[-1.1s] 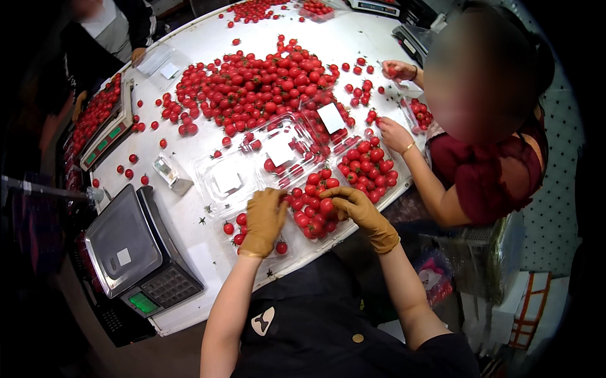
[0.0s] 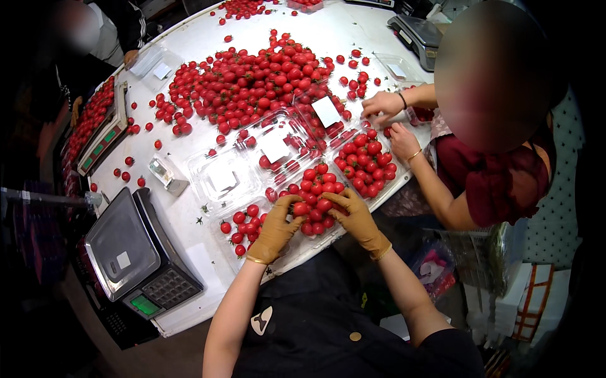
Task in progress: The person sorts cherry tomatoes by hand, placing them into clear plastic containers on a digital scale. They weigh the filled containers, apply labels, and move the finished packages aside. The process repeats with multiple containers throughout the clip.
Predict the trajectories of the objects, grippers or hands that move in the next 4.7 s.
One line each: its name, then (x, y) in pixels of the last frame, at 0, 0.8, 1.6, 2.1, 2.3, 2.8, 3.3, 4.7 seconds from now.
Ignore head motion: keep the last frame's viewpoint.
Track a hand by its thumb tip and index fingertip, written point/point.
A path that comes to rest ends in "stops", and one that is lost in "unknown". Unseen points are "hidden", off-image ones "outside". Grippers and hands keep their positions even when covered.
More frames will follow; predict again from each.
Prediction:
clear clamshell container of cherry tomatoes: (238, 212) (238, 212) (238, 212) (238, 212) (238, 212) (234, 231) (155, 241) (125, 253)
clear clamshell container of cherry tomatoes: (302, 183) (302, 183) (302, 183) (302, 183) (302, 183) (302, 183) (303, 183) (244, 224)
left hand: (301, 217)/(296, 199) (308, 228)/(323, 209) (252, 252)/(252, 247) (238, 225)/(234, 213) (217, 221)/(206, 214) (219, 244)/(215, 228) (143, 272)/(133, 255) (262, 245)/(258, 210)
right hand: (329, 213)/(323, 195) (322, 204)/(315, 195) (326, 215)/(320, 201) (325, 227)/(314, 224) (325, 226)/(314, 224) (279, 255)/(260, 240) (307, 223)/(309, 207) (269, 242)/(267, 218)

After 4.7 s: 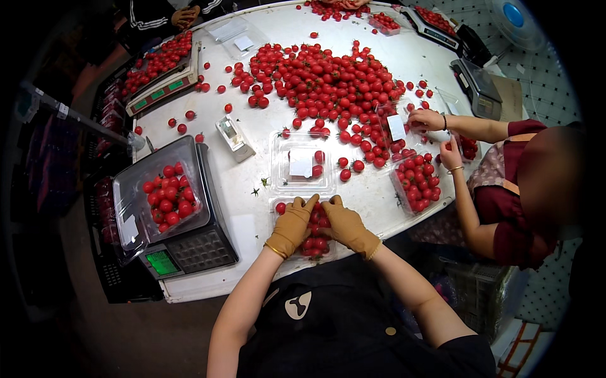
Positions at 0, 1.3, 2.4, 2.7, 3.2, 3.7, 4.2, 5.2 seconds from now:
handful of red cherry tomatoes: hidden hidden hidden hidden (284, 248) (211, 241) (153, 211) hidden
left hand: (309, 232)/(316, 197) (277, 237)/(279, 217) (249, 222)/(244, 207) (310, 254)/(308, 236) (284, 237)/(290, 229) (194, 233)/(208, 218) (163, 206)/(150, 197) (298, 221)/(296, 207)
right hand: (318, 230)/(322, 206) (312, 239)/(303, 224) (330, 250)/(328, 241) (325, 250)/(325, 243) (314, 251)/(318, 238) (302, 225)/(303, 216) (200, 196)/(210, 194) (305, 220)/(304, 206)

